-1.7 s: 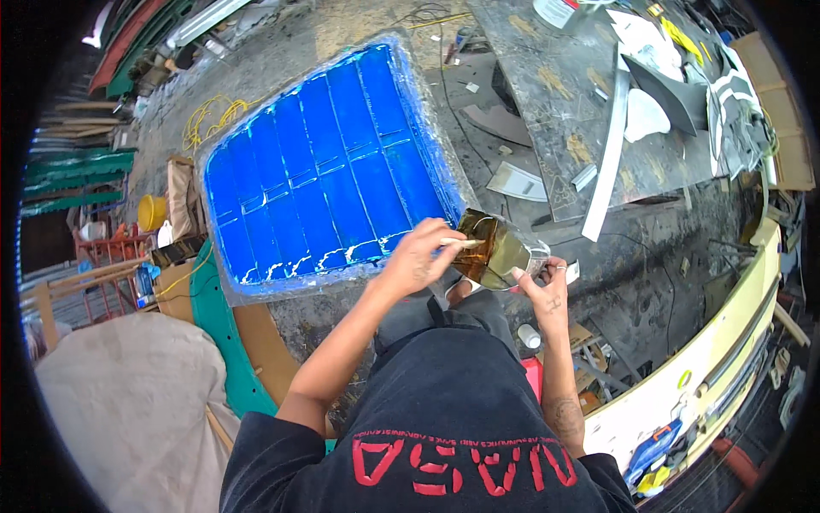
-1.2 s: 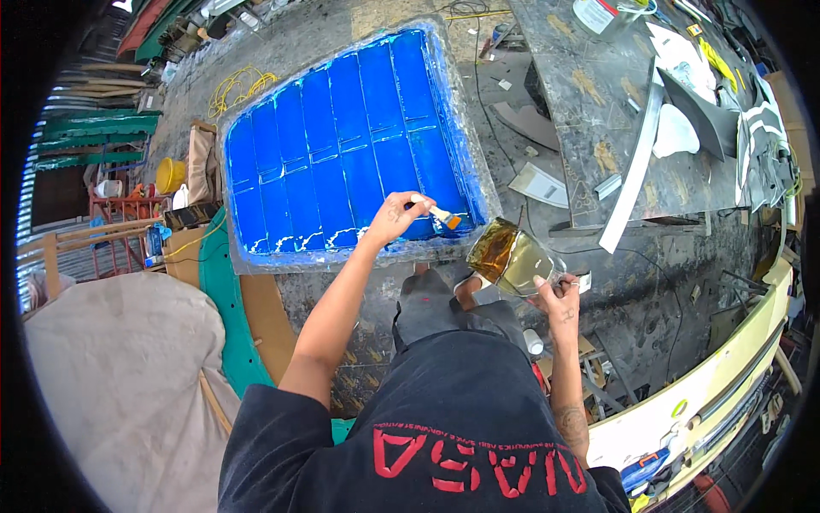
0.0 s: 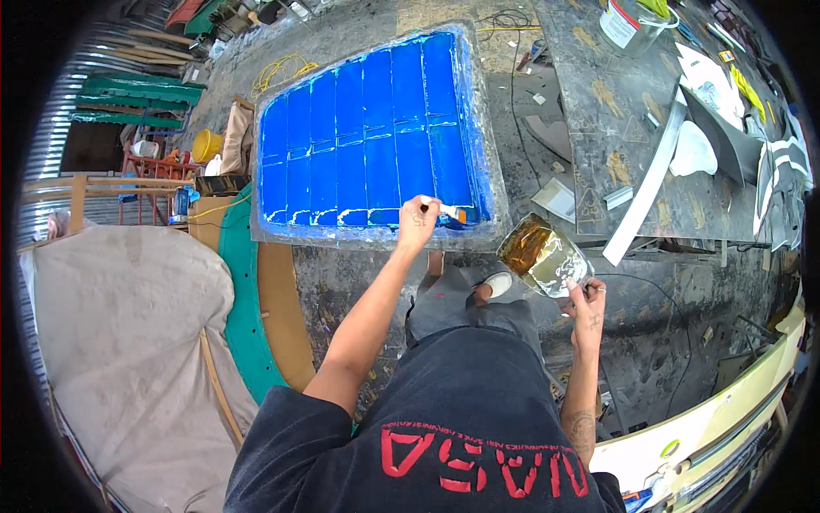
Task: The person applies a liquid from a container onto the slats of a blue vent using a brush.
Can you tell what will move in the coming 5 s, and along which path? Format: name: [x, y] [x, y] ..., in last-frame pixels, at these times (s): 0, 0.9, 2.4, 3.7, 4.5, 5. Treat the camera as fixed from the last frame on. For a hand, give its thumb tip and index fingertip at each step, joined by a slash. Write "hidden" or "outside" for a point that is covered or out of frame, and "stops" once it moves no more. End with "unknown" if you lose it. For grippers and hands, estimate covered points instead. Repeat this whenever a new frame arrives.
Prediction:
small wooden-handled paintbrush: [446, 210] [433, 151] [457, 191] [461, 213] [461, 213] [453, 156]
clear plastic container of amber liquid: [543, 256] [545, 258] [503, 245] [529, 281] [537, 282] [535, 277]
left hand: [433, 200]/[436, 205] [433, 146]/[437, 150] [449, 187]/[457, 187] [454, 219]/[464, 213] [455, 212]/[463, 209] [453, 168]/[462, 158]
right hand: [569, 283]/[584, 278] [568, 289]/[582, 288] [513, 272]/[535, 282] [545, 318]/[552, 324] [553, 320]/[559, 325] [552, 317]/[558, 322]

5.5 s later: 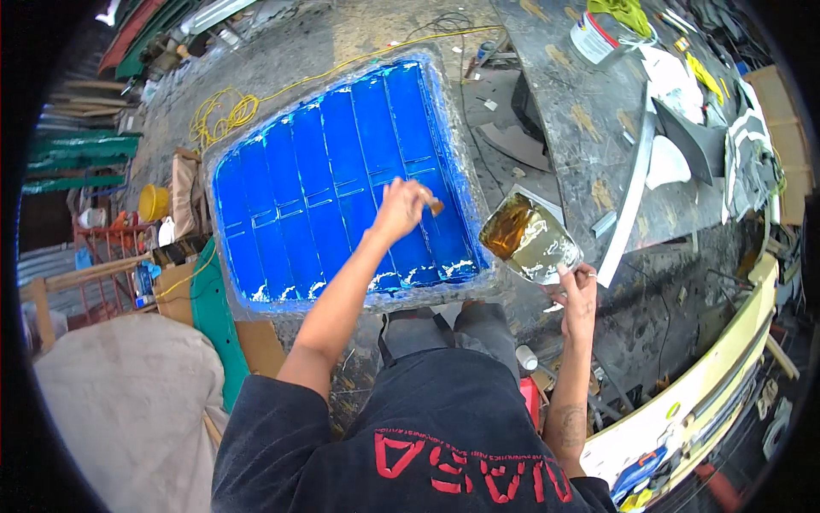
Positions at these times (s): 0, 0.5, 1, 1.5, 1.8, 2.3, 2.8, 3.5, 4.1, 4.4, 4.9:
small wooden-handled paintbrush: [429, 200] [449, 258] [414, 171] [424, 221] [407, 182] [403, 179] [381, 177] [419, 174] [440, 238] [419, 147] [454, 185]
clear plastic container of amber liquid: [529, 239] [514, 201] [512, 212] [517, 213] [513, 213] [516, 225] [520, 223] [524, 215] [526, 204] [522, 201] [492, 190]
left hand: [422, 198]/[434, 201] [448, 271]/[459, 257] [413, 171]/[417, 170] [423, 222]/[424, 217] [395, 180]/[396, 181] [392, 175]/[391, 177] [372, 176]/[374, 177] [420, 192]/[428, 176] [440, 239]/[445, 235] [413, 151]/[416, 146] [458, 192]/[463, 185]
right hand: [562, 268]/[571, 264] [542, 213]/[555, 202] [542, 223]/[551, 211] [543, 223]/[552, 206] [537, 226]/[549, 212] [540, 237]/[552, 222] [545, 234]/[553, 219] [555, 226]/[561, 212] [559, 214]/[567, 205] [553, 214]/[567, 208] [509, 202]/[534, 199]

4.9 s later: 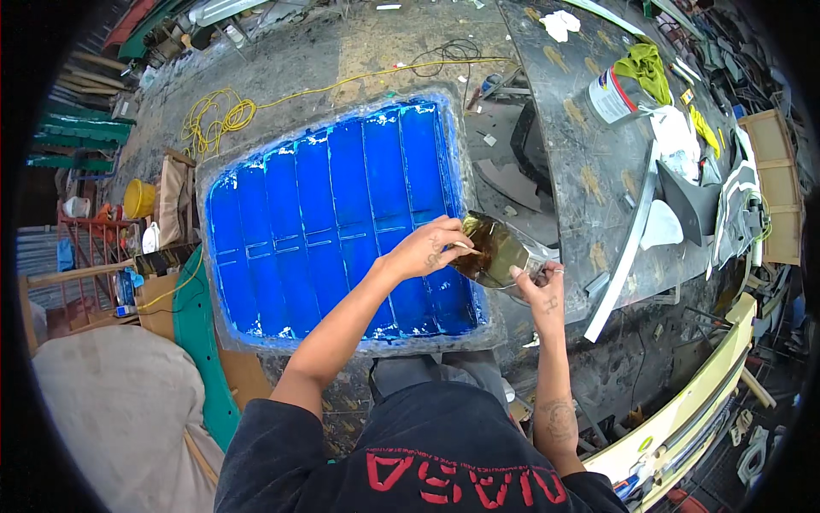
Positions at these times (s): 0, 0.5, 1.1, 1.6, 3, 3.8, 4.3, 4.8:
small wooden-handled paintbrush: [463, 245] [427, 181] [441, 248] [431, 183] [435, 161] [431, 170] [412, 214] [401, 216]
clear plastic container of amber liquid: [500, 253] [503, 272] [528, 286] [529, 295] [527, 302] [531, 303] [529, 293] [534, 296]
left hand: [466, 253]/[471, 246] [420, 179]/[425, 175] [435, 254]/[440, 247] [428, 193]/[436, 185] [431, 172]/[436, 163] [430, 179]/[435, 171] [408, 213]/[407, 212] [391, 211]/[392, 215]
right hand: [517, 269]/[538, 262] [530, 292]/[544, 293] [559, 312]/[566, 312] [560, 319]/[566, 319] [558, 327]/[563, 326] [561, 330]/[566, 328] [560, 320]/[566, 315] [565, 324]/[572, 320]

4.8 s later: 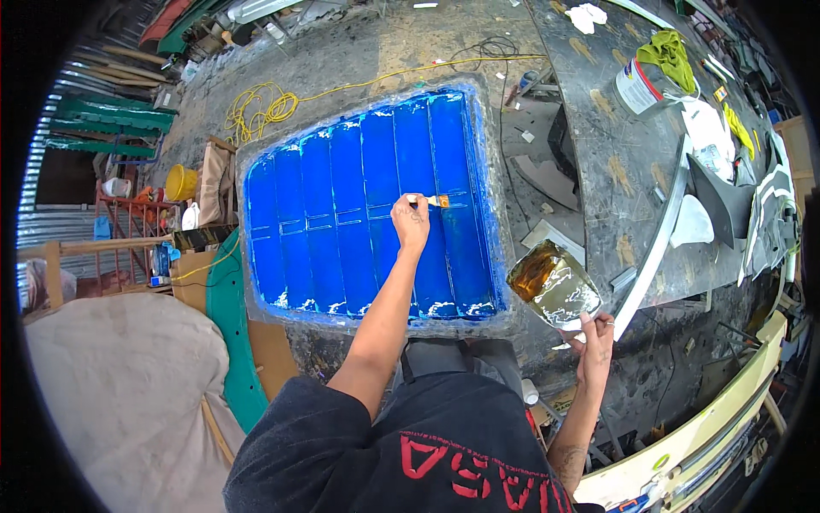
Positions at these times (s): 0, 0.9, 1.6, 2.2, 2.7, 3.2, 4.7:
small wooden-handled paintbrush: [429, 200] [445, 194] [425, 199] [430, 187] [444, 194] [426, 196] [407, 204]
clear plastic container of amber liquid: [555, 285] [558, 288] [549, 285] [540, 273] [536, 251] [532, 217] [540, 238]
left hand: [419, 195]/[420, 199] [433, 183]/[430, 188] [427, 196]/[428, 195] [430, 186]/[431, 185] [443, 195]/[445, 193] [420, 195]/[419, 193] [399, 200]/[400, 201]
right hand: [584, 315]/[593, 313] [588, 318]/[596, 313] [580, 317]/[589, 313] [571, 302]/[583, 299] [569, 274]/[581, 272] [563, 230]/[579, 224] [574, 256]/[586, 251]

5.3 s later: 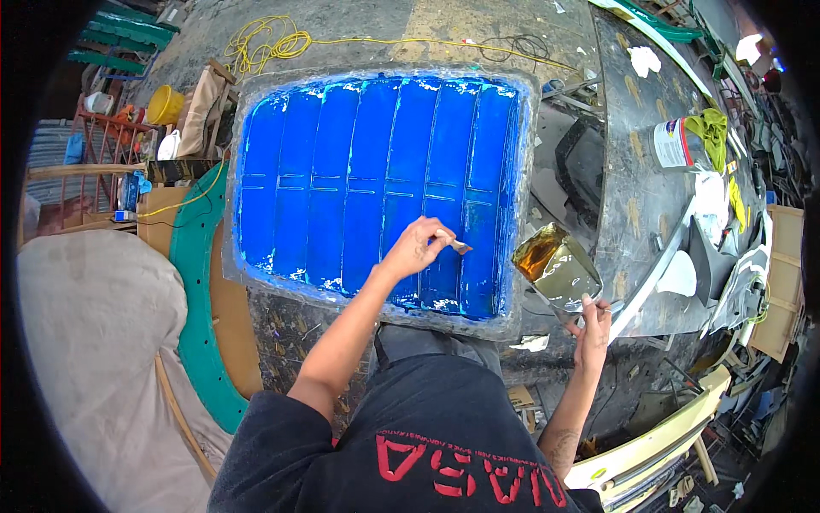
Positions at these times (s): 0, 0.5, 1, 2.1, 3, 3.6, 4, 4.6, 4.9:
small wooden-handled paintbrush: [452, 242] [448, 189] [498, 202] [452, 182] [452, 186] [462, 89] [454, 181] [477, 73] [480, 77]
clear plastic container of amber liquid: [557, 268] [536, 269] [523, 226] [545, 254] [547, 262] [552, 283] [549, 276] [544, 295] [553, 274]
left hand: [448, 241]/[452, 239] [437, 189]/[443, 183] [493, 201]/[497, 198] [444, 181]/[452, 177] [445, 200]/[452, 188] [461, 94]/[465, 96] [450, 183]/[457, 177] [477, 64]/[477, 69] [478, 68]/[470, 72]
right hand: [588, 297]/[592, 297] [562, 294]/[575, 291] [543, 246]/[564, 243] [577, 287]/[582, 285] [579, 295]/[584, 291] [581, 319]/[587, 313] [577, 314]/[582, 309] [565, 331]/[572, 327] [578, 307]/[585, 303]

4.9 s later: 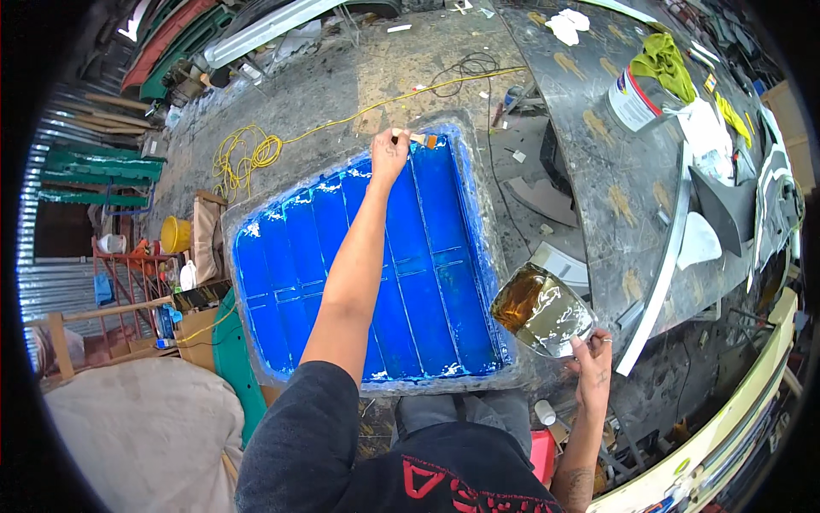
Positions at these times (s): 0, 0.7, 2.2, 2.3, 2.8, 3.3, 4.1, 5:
small wooden-handled paintbrush: [415, 137] [427, 177] [429, 155] [428, 145] [441, 187] [422, 150] [405, 146] [389, 157]
clear plastic container of amber liquid: [543, 312] [529, 262] [513, 200] [515, 206] [524, 229] [525, 247] [531, 248] [526, 256]
left hand: [409, 130]/[405, 137] [425, 181]/[429, 175] [418, 156]/[421, 153] [419, 143]/[422, 139] [436, 190]/[440, 186] [417, 150]/[417, 151] [394, 146]/[394, 149] [381, 154]/[382, 155]
right hand: [577, 340]/[589, 329] [566, 279]/[579, 264] [543, 208]/[558, 205] [548, 213]/[561, 209] [558, 239]/[571, 233] [558, 258]/[569, 247] [561, 261]/[575, 248] [559, 266]/[572, 252]

